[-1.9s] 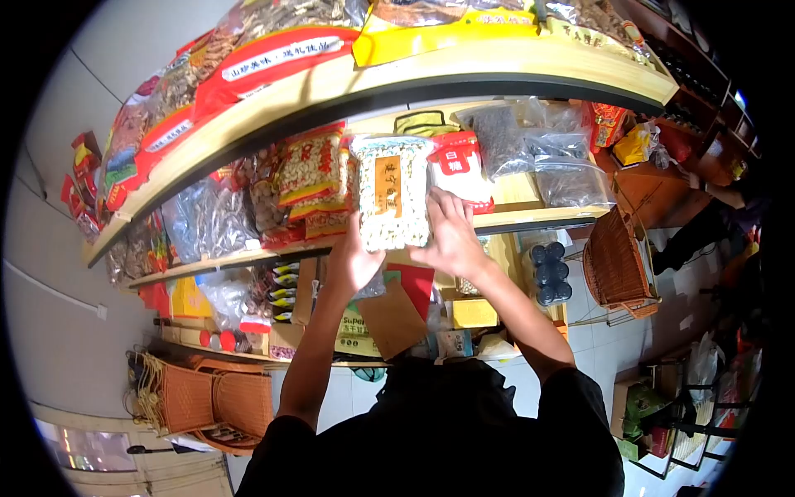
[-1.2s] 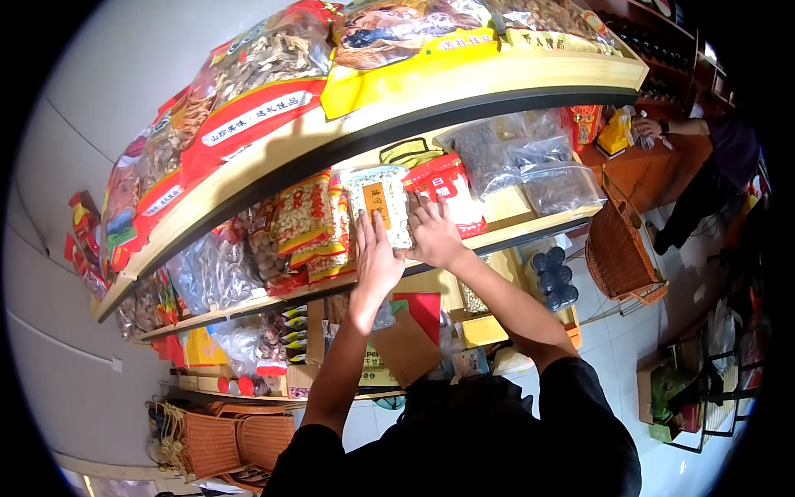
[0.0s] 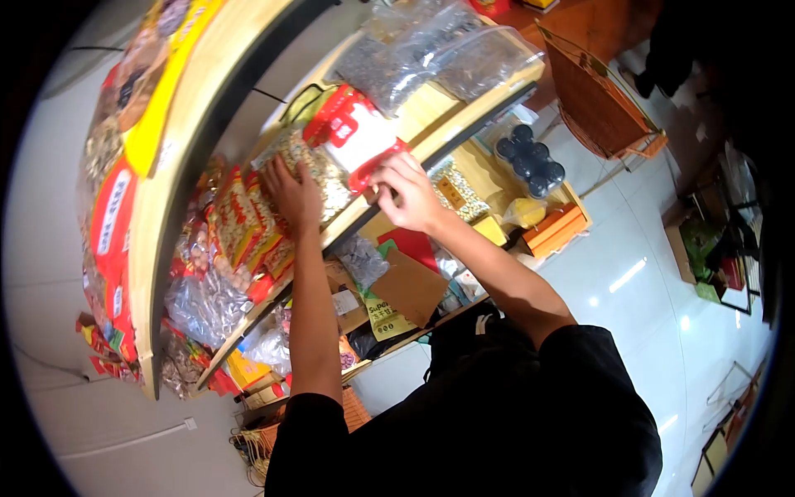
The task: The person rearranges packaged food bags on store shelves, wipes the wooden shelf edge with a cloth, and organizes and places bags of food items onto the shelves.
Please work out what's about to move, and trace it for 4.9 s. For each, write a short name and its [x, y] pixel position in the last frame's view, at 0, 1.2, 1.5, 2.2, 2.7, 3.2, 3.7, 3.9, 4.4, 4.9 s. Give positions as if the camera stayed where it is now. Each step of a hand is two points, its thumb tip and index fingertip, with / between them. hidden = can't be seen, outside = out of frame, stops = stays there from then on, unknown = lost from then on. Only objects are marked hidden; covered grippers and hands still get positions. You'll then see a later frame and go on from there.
clear lotus seed bag with orange label: [304, 174] [263, 267] stops
clear lotus seed bag with orange label: [456, 193] [452, 191] [448, 191] [431, 255] [404, 309] [371, 303] [298, 273] [261, 215] [261, 184] [254, 185]
left hand: [300, 159]/[275, 153] [447, 228]/[445, 227] [446, 216]/[449, 218] [418, 274]/[413, 267] [401, 345]/[386, 327] [353, 352]/[349, 328] [304, 324]/[298, 300] [273, 263]/[253, 243] [243, 214]/[229, 193] [254, 207]/[243, 184]
right hand: [388, 186]/[376, 180] [476, 216]/[481, 198] [454, 222]/[470, 204] [451, 283]/[452, 263] [419, 360]/[416, 342] [403, 353]/[397, 330] [350, 322]/[323, 278] [310, 259]/[283, 208] [298, 183]/[282, 143] [247, 202]/[243, 179]

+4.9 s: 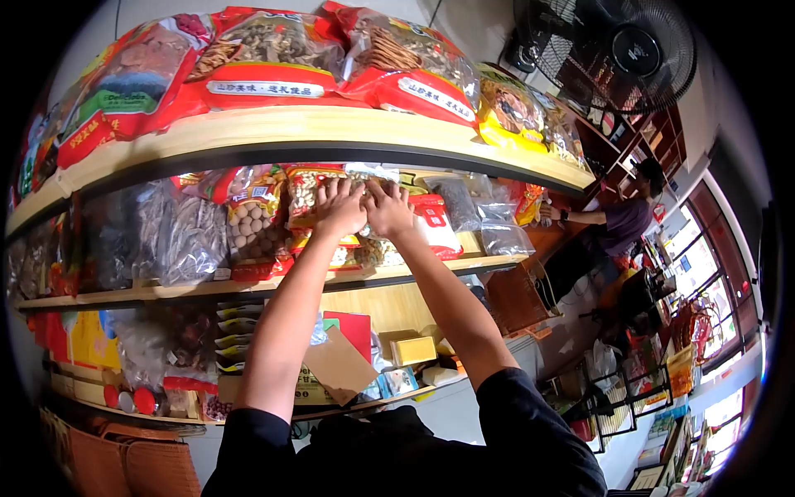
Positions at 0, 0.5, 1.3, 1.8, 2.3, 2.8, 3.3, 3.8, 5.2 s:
clear lotus seed bag with orange label: [373, 193] [375, 189] [374, 191] [377, 196] [374, 196] [373, 197] [373, 196] [372, 203] [382, 207]
left hand: [362, 205]/[360, 183] [361, 209]/[355, 192] [365, 212]/[357, 196] [364, 212]/[359, 198] [362, 211]/[356, 196] [363, 211]/[357, 192] [364, 205]/[369, 201] [433, 440]/[457, 413] [376, 376]/[378, 375]
right hand: [367, 197]/[370, 181] [359, 198]/[372, 174] [366, 200]/[379, 175] [372, 198]/[395, 173] [370, 195]/[388, 172] [367, 196]/[380, 177] [369, 196]/[384, 175] [372, 198]/[384, 181] [429, 357]/[434, 345]

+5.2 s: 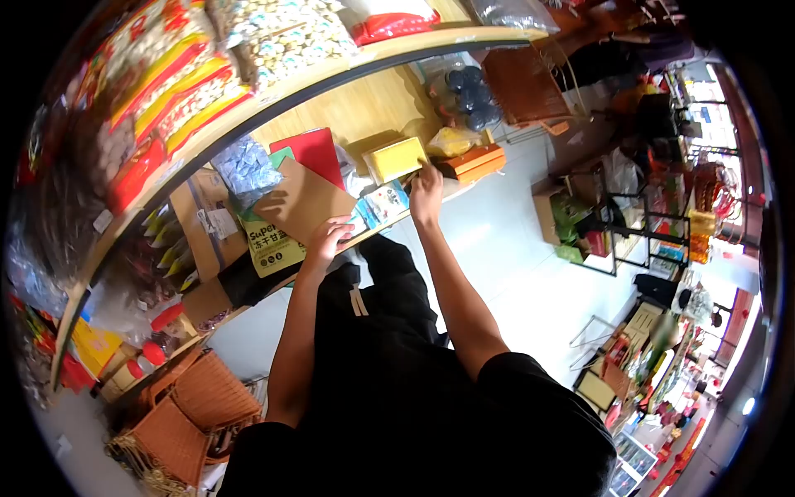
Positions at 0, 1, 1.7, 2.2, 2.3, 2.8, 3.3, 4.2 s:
yellow vacuum-packed grain brick: [397, 160] [397, 158] [396, 156] [378, 167] [365, 176] [386, 155] [372, 233] [337, 258]
left hand: [343, 224]/[349, 217] [364, 183]/[359, 176] [371, 171]/[369, 172] [350, 184]/[343, 180] [344, 189]/[337, 185] [366, 175]/[379, 136] [367, 236]/[298, 152] [352, 300]/[292, 230]
right hand: [415, 177]/[419, 158] [405, 158]/[424, 146] [406, 159]/[422, 150] [392, 167]/[404, 158] [388, 175]/[399, 164] [397, 199]/[407, 171] [363, 283]/[359, 237] [374, 270]/[346, 240]

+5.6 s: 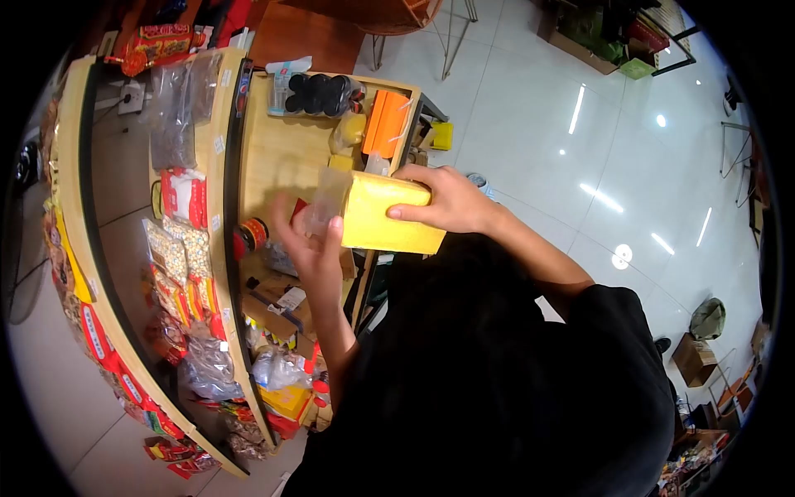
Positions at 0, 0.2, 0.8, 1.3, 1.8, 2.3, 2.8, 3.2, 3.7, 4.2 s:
yellow vacuum-packed grain brick: [389, 214] [391, 210] [318, 216] [189, 187] [184, 157] [196, 151] [197, 152] [186, 167] stops
left hand: [335, 217]/[291, 190] [364, 223]/[341, 193] [328, 236]/[301, 218] [199, 199]/[176, 197] [191, 171]/[179, 172] [203, 171]/[192, 168] [203, 174]/[191, 165] [253, 222]/[243, 221] [346, 211]/[342, 211] [354, 205]/[349, 202]
right hand: [391, 213]/[396, 187] [397, 224]/[405, 187] [337, 220]/[329, 158] [209, 173]/[189, 148] [192, 148]/[180, 132] [200, 147]/[190, 131] [203, 146]/[188, 126] [226, 134]/[207, 126] [350, 179]/[350, 169] [350, 174]/[351, 151]

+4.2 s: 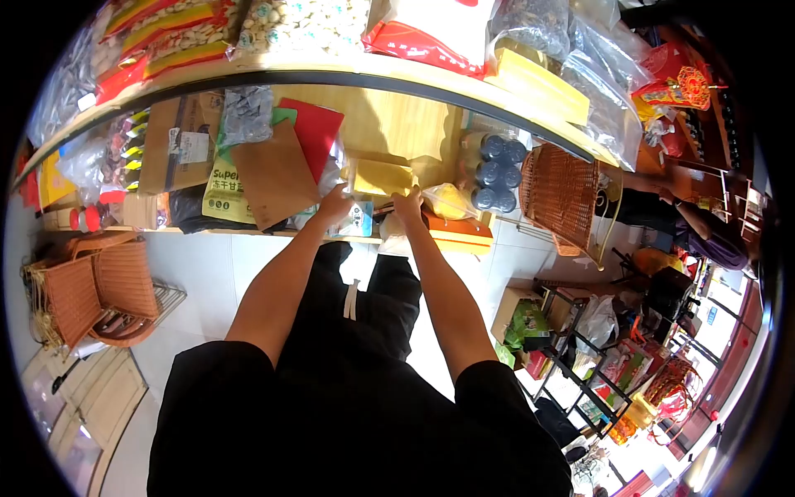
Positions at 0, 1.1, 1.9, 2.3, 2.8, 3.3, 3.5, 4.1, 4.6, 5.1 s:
yellow vacuum-packed grain brick: [383, 178] [376, 183] [414, 210] [617, 145] [553, 60] [547, 57] [540, 50] [541, 59] [523, 46] [532, 46]
left hand: [350, 200]/[346, 184] [352, 193]/[344, 162] [385, 238]/[373, 213] [570, 158]/[580, 101] [531, 59]/[534, 20] [529, 58]/[521, 21] [521, 56]/[523, 19] [543, 59]/[527, 25] [526, 92]/[557, 66] [317, 263]/[318, 255]
right hand: [391, 193]/[413, 183] [394, 194]/[408, 175] [446, 223]/[464, 194] [634, 173]/[683, 165] [583, 96]/[611, 80] [580, 91]/[601, 75] [572, 90]/[600, 69] [575, 71]/[585, 58] [565, 57]/[567, 54] [568, 58]/[565, 50]

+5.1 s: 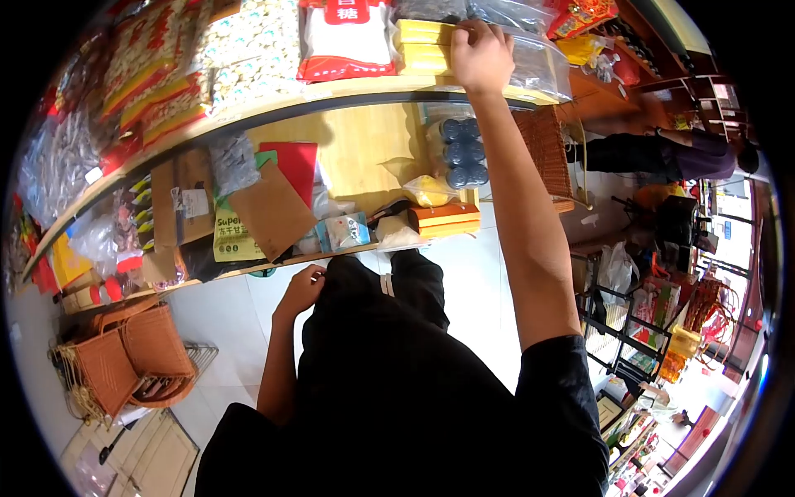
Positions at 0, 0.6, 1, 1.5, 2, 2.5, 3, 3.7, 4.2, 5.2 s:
left hand: [324, 273]/[324, 267] [257, 231]/[270, 212] [169, 335]/[175, 310] [131, 323]/[129, 299] [104, 273]/[105, 246] [154, 141]/[167, 114] [429, 486]/[462, 450] outside unknown
right hand: [462, 27]/[461, 22] [462, 28]/[460, 23] [463, 27]/[463, 21] [463, 28]/[461, 22] [508, 66]/[510, 51] [438, 339]/[435, 337] [446, 307]/[441, 302] [407, 326]/[405, 325] [357, 275]/[356, 272] [322, 121]/[313, 111]

